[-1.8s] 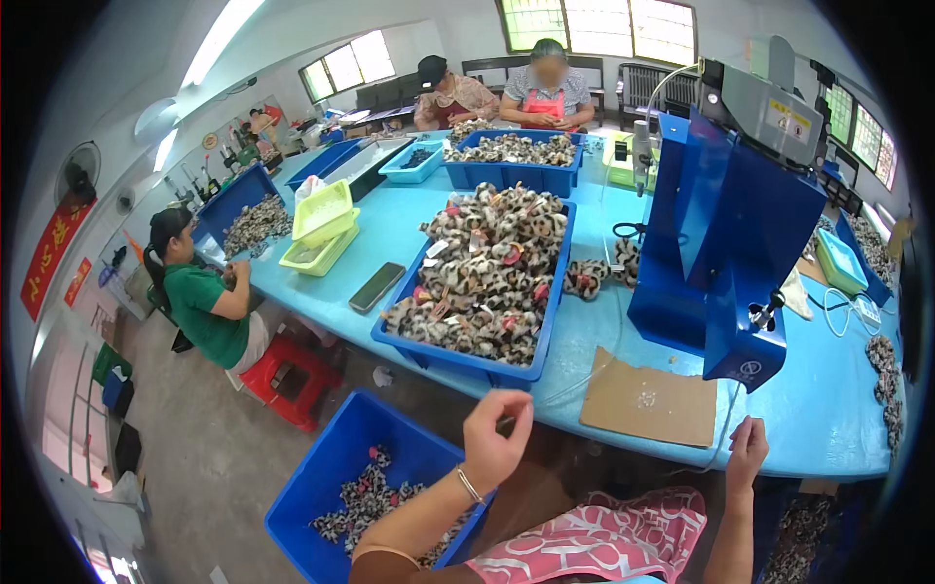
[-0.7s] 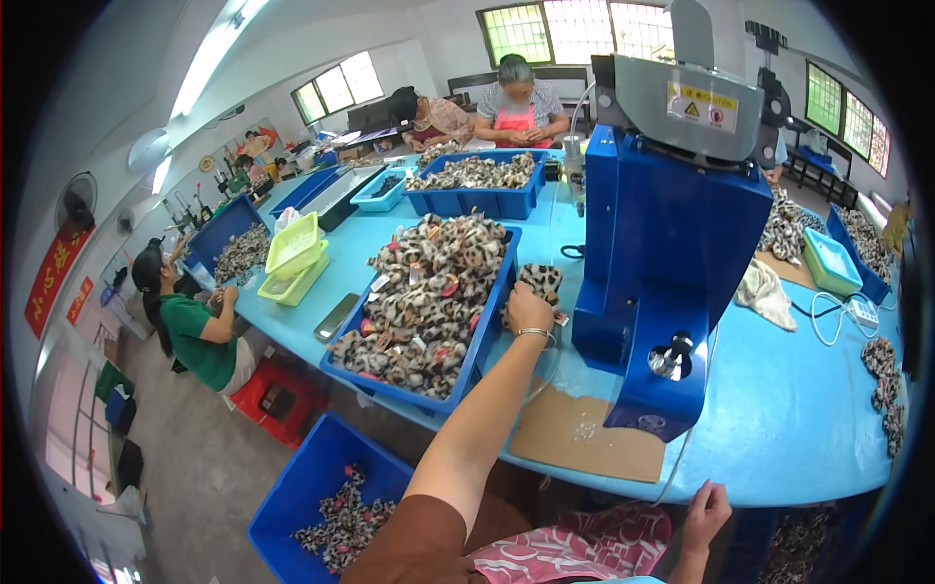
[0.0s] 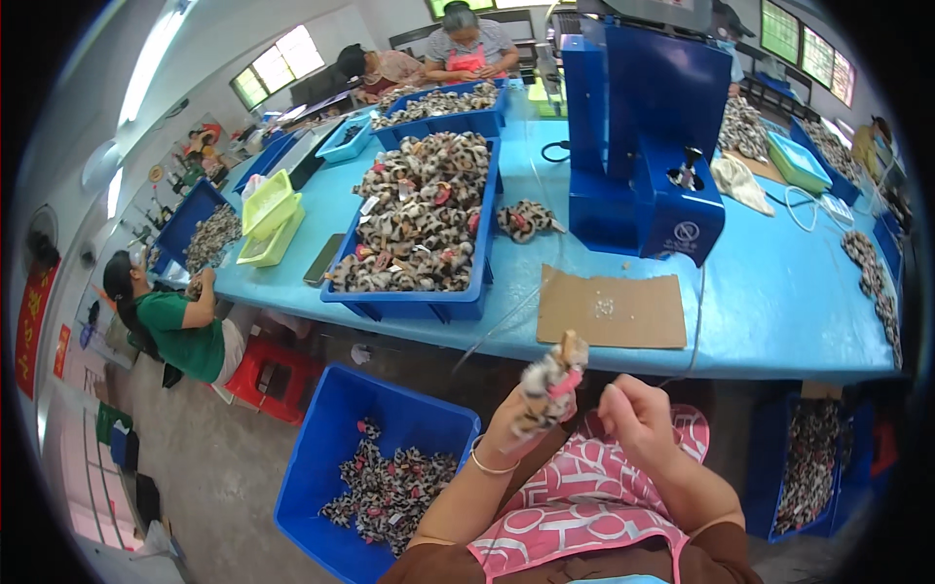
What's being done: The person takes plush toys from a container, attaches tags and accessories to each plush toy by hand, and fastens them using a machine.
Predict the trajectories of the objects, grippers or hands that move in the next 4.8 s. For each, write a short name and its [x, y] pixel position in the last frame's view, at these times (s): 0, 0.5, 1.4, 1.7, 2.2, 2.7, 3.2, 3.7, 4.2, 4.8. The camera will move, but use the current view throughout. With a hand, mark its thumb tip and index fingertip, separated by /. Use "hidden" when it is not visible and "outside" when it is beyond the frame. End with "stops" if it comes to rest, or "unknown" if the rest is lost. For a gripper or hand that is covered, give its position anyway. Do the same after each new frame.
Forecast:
leopard-print plush toy with pink tag: [549, 385] [572, 448] [582, 457] [567, 468] [602, 421] [612, 436] [646, 435] [652, 381] [646, 316] [655, 290]
left hand: [546, 389]/[569, 372] [597, 456]/[602, 382] [603, 446]/[612, 445] [582, 474]/[593, 473] [601, 437]/[612, 428] [596, 446]/[595, 435] [606, 430]/[605, 415] [622, 372]/[629, 367] [627, 312]/[632, 311] [627, 288]/[631, 286]
right hand: [608, 395]/[608, 407] [583, 454]/[589, 448] [602, 424]/[612, 432] [581, 445]/[597, 451] [618, 393]/[612, 409] [603, 429]/[601, 424] [620, 418]/[622, 405] [639, 391]/[652, 371] [645, 321]/[652, 314] [651, 293]/[657, 286]

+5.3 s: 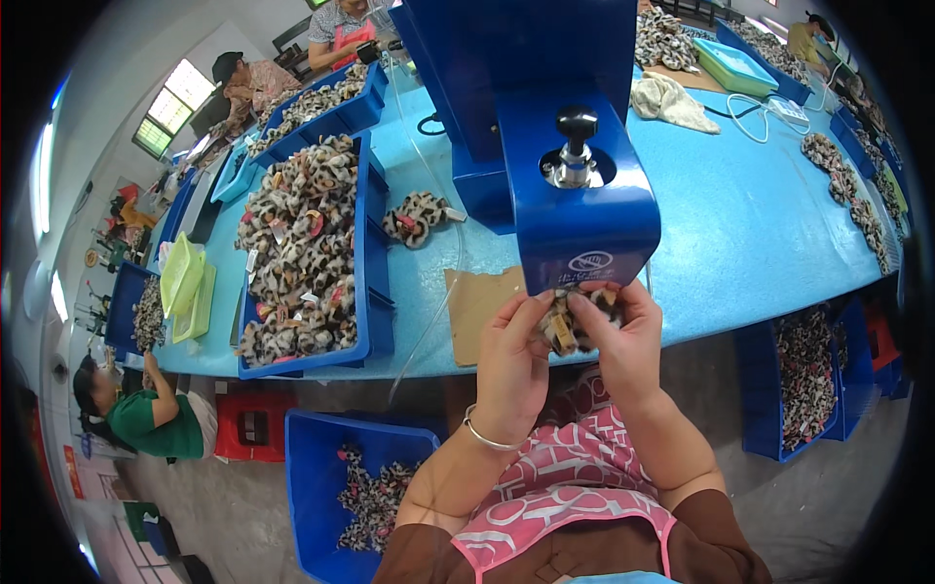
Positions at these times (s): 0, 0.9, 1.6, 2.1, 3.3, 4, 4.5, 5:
leopard-print plush toy with pink tag: [574, 320] [556, 329] [553, 330] [581, 323] [593, 316] stops
left hand: [540, 294]/[546, 286] [548, 286]/[558, 280] [560, 291]/[570, 287] [547, 291]/[553, 286] [533, 296]/[542, 285] [540, 295]/[550, 285] [555, 291]/[564, 284] [560, 282]/[565, 270]
right hand: [575, 299]/[582, 287] [587, 290]/[592, 273] [590, 293]/[596, 274] [579, 295]/[585, 279] [571, 294]/[577, 285] [578, 292]/[583, 280] [589, 291]/[594, 277] [593, 284]/[595, 266]

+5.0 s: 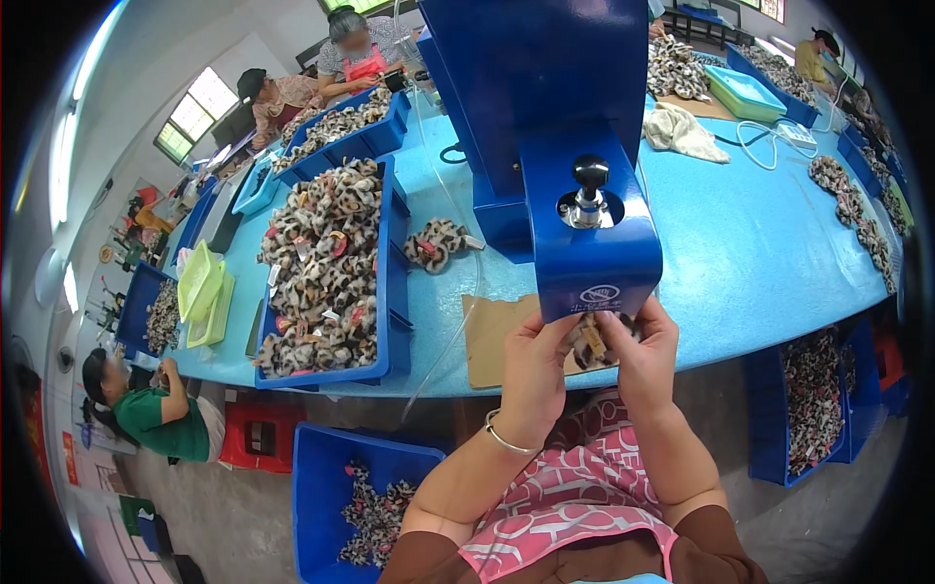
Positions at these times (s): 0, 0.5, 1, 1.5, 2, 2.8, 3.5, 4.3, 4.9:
leopard-print plush toy with pink tag: [596, 339] [587, 339] [585, 339] [596, 337] [753, 341] [851, 242] stops
leopard-print plush toy with pink tag: [437, 244] [437, 244] [437, 244] [437, 244] [437, 244] [437, 244] [437, 244] [434, 250] [511, 427]
left hand: [571, 310]/[576, 299] [564, 325]/[568, 305] [542, 310]/[551, 301] [542, 332]/[552, 320] [712, 340]/[710, 324] [748, 358]/[762, 314] [749, 362]/[761, 323] [465, 237]/[455, 231] [483, 404]/[492, 398]
right hand: [602, 312]/[605, 296] [591, 311]/[595, 296] [580, 312]/[591, 300] [592, 348]/[613, 323] [735, 358]/[742, 344] [853, 242]/[850, 241] [783, 240]/[786, 220] [595, 439]/[585, 437] [549, 454]/[551, 428]

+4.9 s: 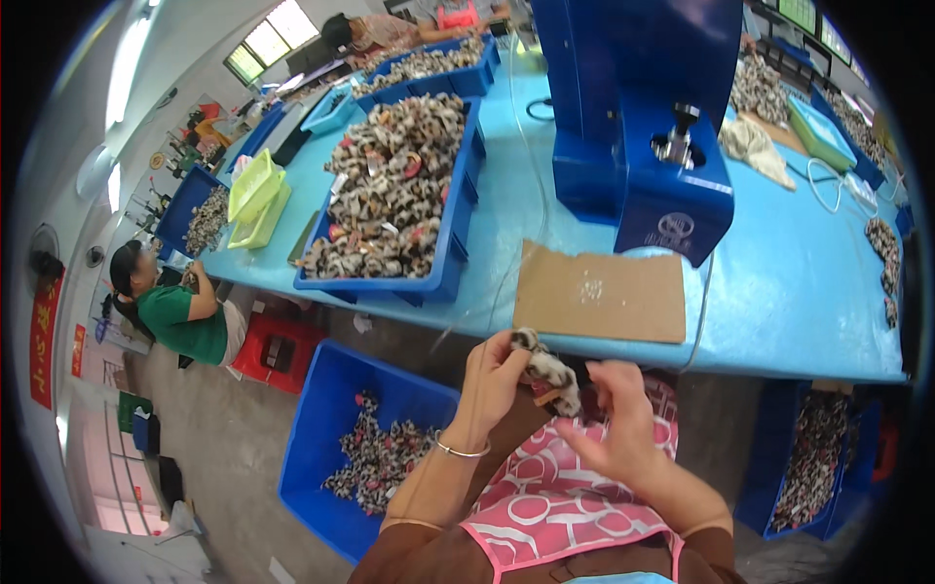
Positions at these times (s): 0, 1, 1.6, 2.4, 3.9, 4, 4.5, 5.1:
leopard-print plush toy with pink tag: [546, 374] [586, 416] [604, 426] [579, 385] [626, 312] [626, 310] stops
left hand: [523, 345]/[534, 341] [602, 423]/[611, 346] [609, 430]/[617, 421] [586, 376]/[589, 370] [619, 294]/[619, 290] [620, 289]/[620, 284] [616, 278]/[618, 273] [615, 279]/[615, 270]
right hand: [578, 410]/[588, 380] [597, 400]/[605, 400] [628, 387]/[631, 395] [654, 378]/[660, 401] [628, 324]/[641, 309] [632, 316]/[644, 301] [635, 304]/[646, 288] [634, 300]/[646, 283]

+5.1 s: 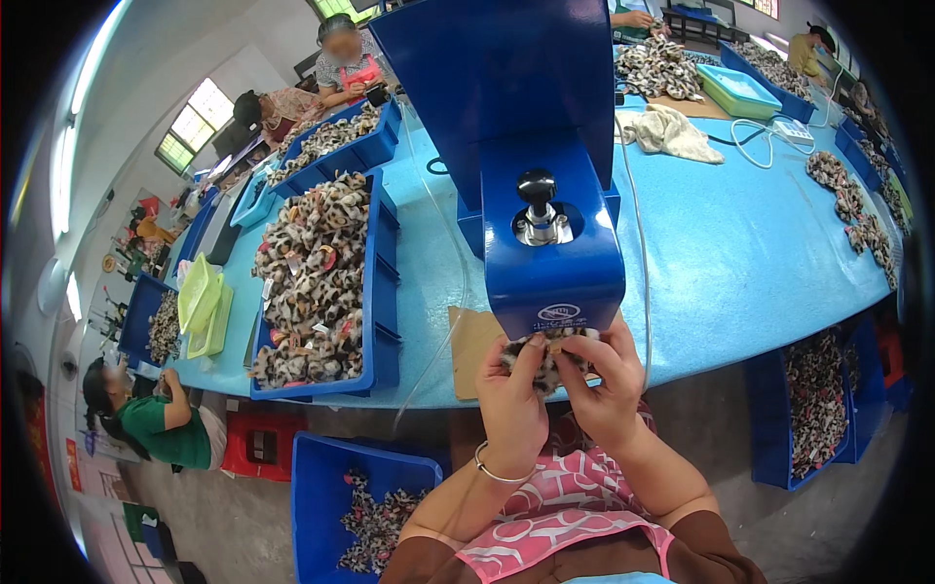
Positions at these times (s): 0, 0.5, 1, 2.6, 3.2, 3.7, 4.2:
leopard-print plush toy with pink tag: [552, 361] [552, 361] [563, 356] [548, 359] [567, 365] [840, 299] [868, 277]
left hand: [535, 340]/[534, 329] [542, 340]/[538, 332] [555, 335]/[550, 325] [525, 334]/[533, 324] [560, 359]/[555, 346] [753, 367]/[758, 310] [744, 366]/[758, 318]
right hand: [560, 355]/[566, 337] [564, 358]/[571, 341] [572, 355]/[579, 338] [558, 350]/[564, 333] [588, 381]/[603, 349] [835, 304]/[840, 296] [871, 285]/[872, 278]

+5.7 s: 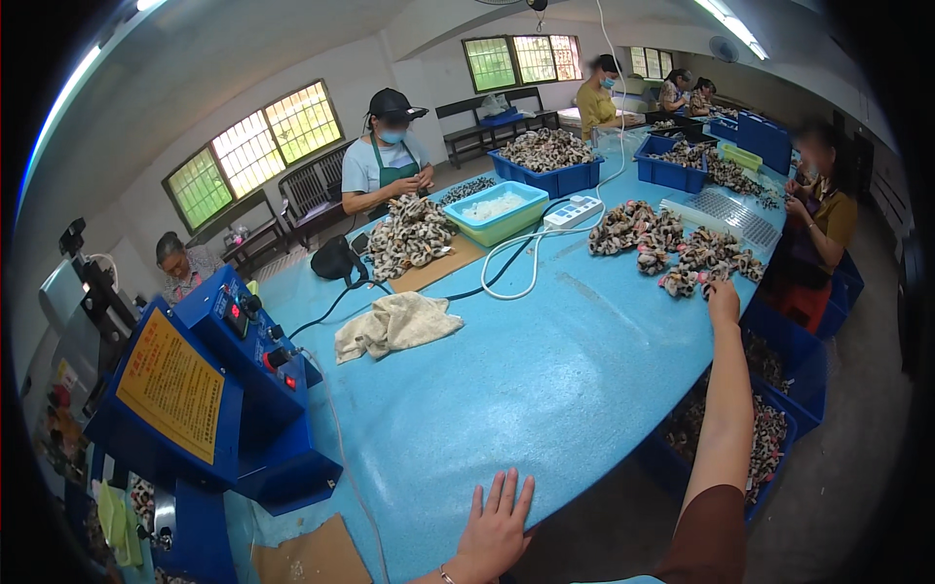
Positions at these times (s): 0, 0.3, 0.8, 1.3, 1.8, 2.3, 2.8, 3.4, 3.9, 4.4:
leopard-print plush toy with pink tag: hidden hidden hidden [171, 536] outside outside outside outside outside outside
left hand: [536, 525]/[528, 481] [530, 516]/[527, 474] outside [175, 535]/[163, 523] outside outside outside outside outside outside
right hand: [710, 289]/[710, 283] [698, 297]/[699, 286] [550, 539]/[551, 532] outside outside outside outside outside outside outside

